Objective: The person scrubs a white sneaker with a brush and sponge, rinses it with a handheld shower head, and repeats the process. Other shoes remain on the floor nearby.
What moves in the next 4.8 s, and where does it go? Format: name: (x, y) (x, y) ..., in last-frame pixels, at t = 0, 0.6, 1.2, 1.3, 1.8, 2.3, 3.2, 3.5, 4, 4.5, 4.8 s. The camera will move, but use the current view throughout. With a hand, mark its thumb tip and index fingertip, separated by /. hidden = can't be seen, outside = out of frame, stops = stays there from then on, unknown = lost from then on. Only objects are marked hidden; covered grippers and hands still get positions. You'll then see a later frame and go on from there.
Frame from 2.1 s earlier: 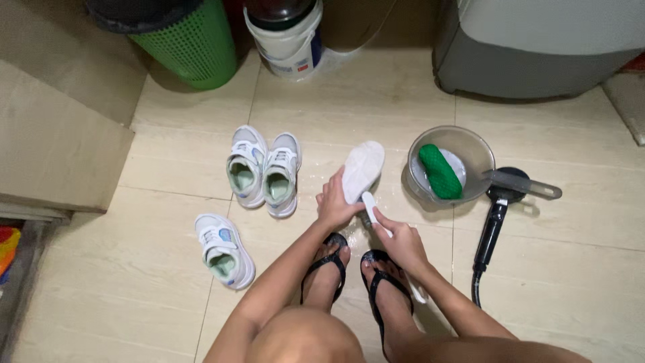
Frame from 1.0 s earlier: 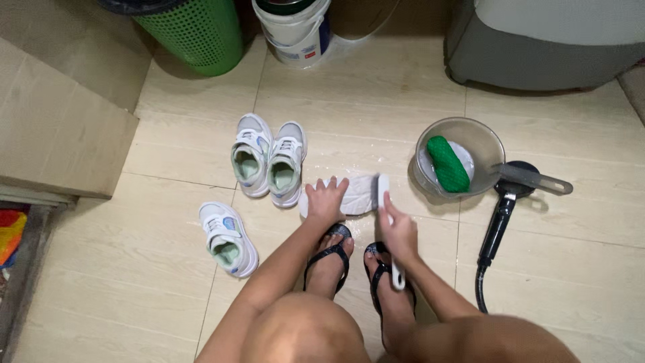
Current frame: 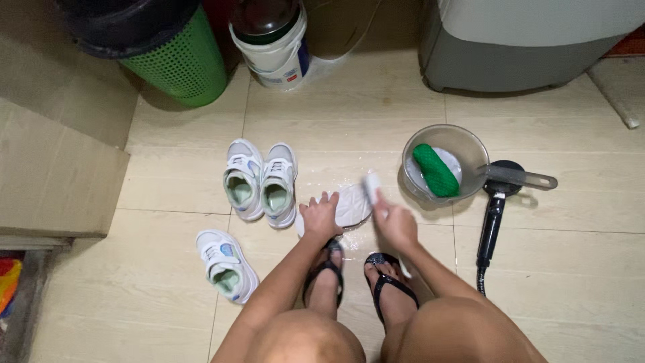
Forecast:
white long-handled scrub brush: (388, 220) (389, 212) (387, 213) (382, 223) (381, 247) (383, 246) (390, 223) (383, 223) (370, 226) (388, 211) (386, 212)
right hand: (370, 208)/(372, 195) (367, 200)/(366, 193) (365, 202)/(369, 192) (371, 209)/(373, 195) (369, 219)/(370, 202) (369, 222)/(370, 205) (377, 209)/(380, 197) (366, 210)/(367, 194) (359, 205)/(358, 194) stops

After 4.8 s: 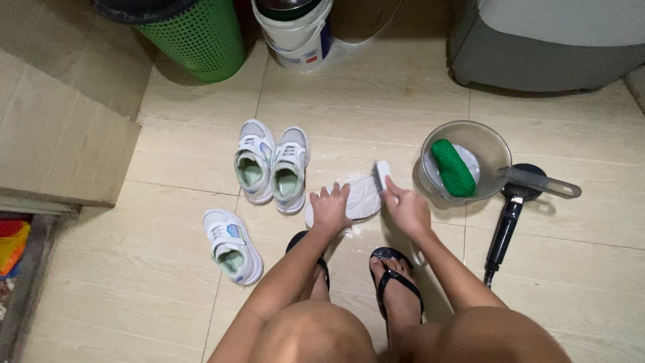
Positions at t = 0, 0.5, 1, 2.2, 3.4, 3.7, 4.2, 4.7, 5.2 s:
white long-handled scrub brush: (400, 210) (381, 241) (383, 216) (386, 232) (386, 233) (386, 243) (398, 239) (401, 232) (389, 240)
right hand: (377, 200)/(378, 191) (371, 216)/(370, 199) (370, 211)/(372, 194) (373, 217)/(374, 196) (370, 216)/(369, 198) (380, 219)/(379, 204) (387, 229)/(387, 208) (380, 227)/(380, 209) (376, 222)/(372, 207)

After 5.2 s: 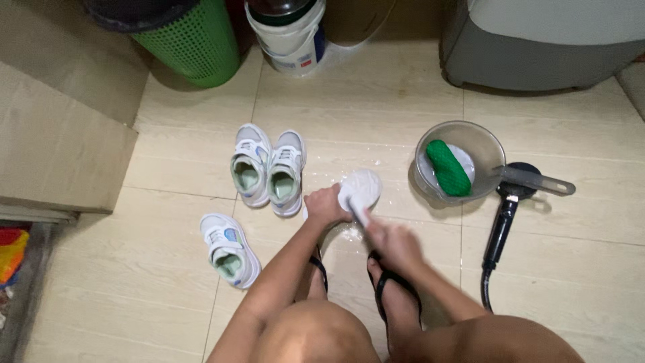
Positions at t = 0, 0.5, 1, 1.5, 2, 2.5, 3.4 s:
white sneaker: (344, 198) (341, 199) (344, 200) (347, 201) (352, 197) (364, 199) (358, 208)
white long-handled scrub brush: (385, 240) (399, 222) (380, 234) (378, 236) (373, 251) (371, 234) (395, 236)
left hand: (349, 218)/(338, 192) (333, 232)/(332, 180) (330, 233)/(319, 199) (335, 231)/(322, 199) (348, 226)/(330, 194) (358, 231)/(338, 203) (341, 239)/(342, 202)
right hand: (372, 222)/(368, 208) (380, 213)/(378, 195) (368, 212)/(369, 204) (353, 225)/(360, 231) (354, 237)/(346, 214) (353, 235)/(345, 212) (376, 225)/(375, 204)

